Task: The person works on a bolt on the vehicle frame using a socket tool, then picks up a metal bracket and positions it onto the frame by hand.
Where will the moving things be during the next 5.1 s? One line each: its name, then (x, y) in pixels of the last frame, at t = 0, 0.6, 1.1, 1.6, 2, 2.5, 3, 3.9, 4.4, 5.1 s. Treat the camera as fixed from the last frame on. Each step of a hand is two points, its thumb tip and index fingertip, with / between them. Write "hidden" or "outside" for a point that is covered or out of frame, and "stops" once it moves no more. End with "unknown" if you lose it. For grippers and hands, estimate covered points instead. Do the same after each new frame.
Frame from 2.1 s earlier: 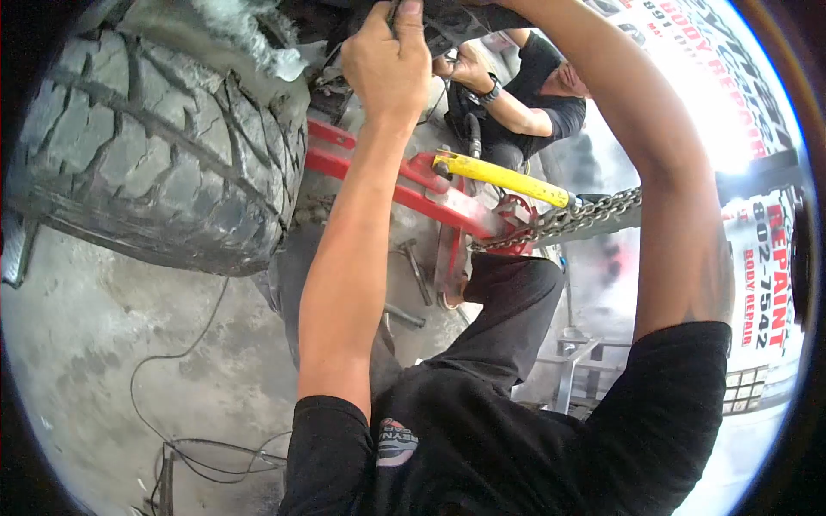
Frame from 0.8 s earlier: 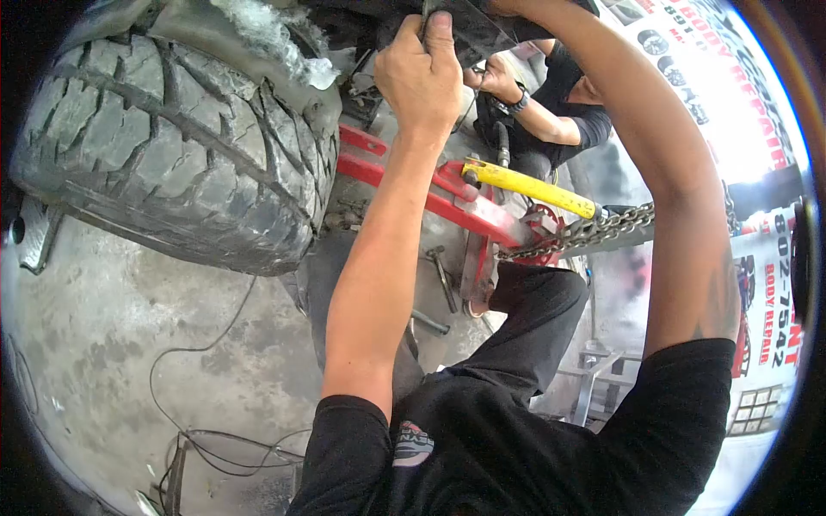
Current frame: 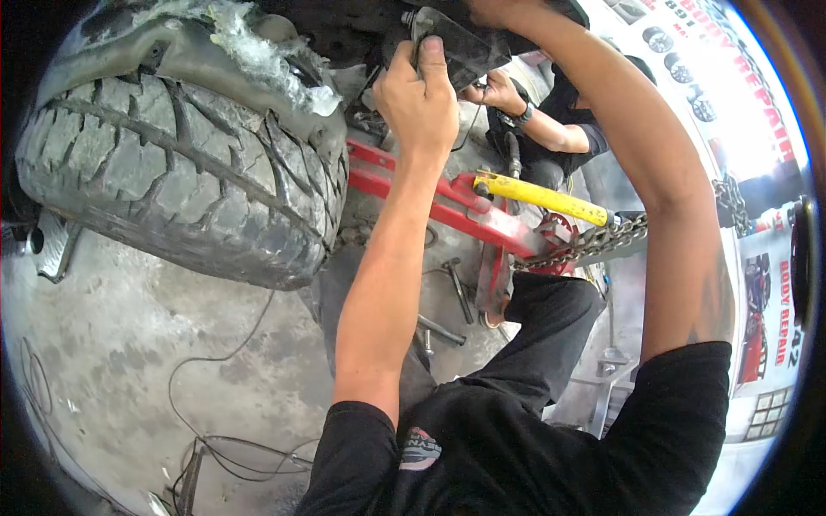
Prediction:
black metal bracket: (458, 49) (455, 48) (455, 48) (456, 49) (457, 49) (460, 58) (450, 70) (427, 116) (414, 117) (411, 120)
left hand: (437, 35)/(433, 58) (433, 35)/(434, 44) (434, 35)/(429, 51) (435, 36)/(430, 54) (440, 31)/(441, 43) (444, 35)/(440, 46) (423, 45)/(427, 64) (372, 131)/(348, 124) (378, 139)/(355, 130) (377, 135)/(355, 127)
right hand: (476, 10)/(479, 6) (478, 8)/(475, 8) (469, 6)/(468, 6) (476, 5)/(475, 6) (468, 2)/(465, 0) (462, 8)/(464, 6) (455, 0)/(455, 0) outside outside outside

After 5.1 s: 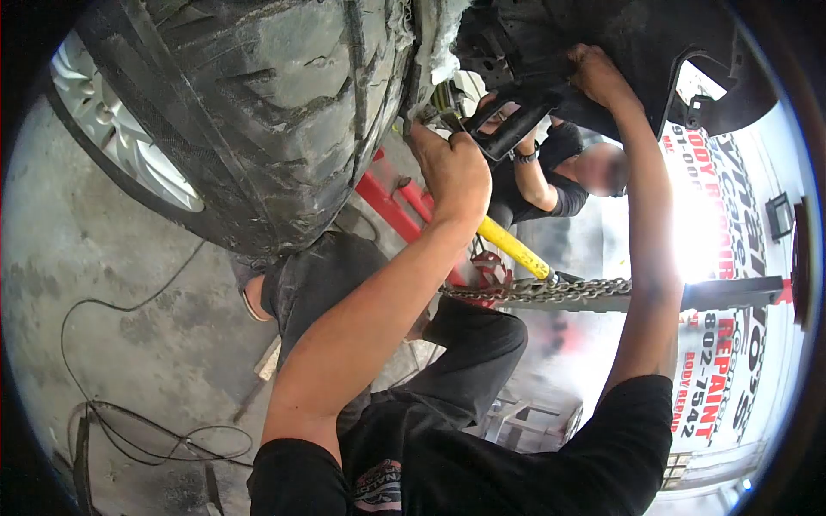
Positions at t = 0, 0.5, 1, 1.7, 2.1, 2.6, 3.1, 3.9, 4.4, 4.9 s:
right hand: (576, 65)/(564, 52) (578, 66)/(567, 55) (576, 69)/(568, 55) (567, 69)/(566, 54) (572, 71)/(565, 54) (572, 71)/(569, 55) (567, 73)/(567, 57) (570, 71)/(571, 65) stops

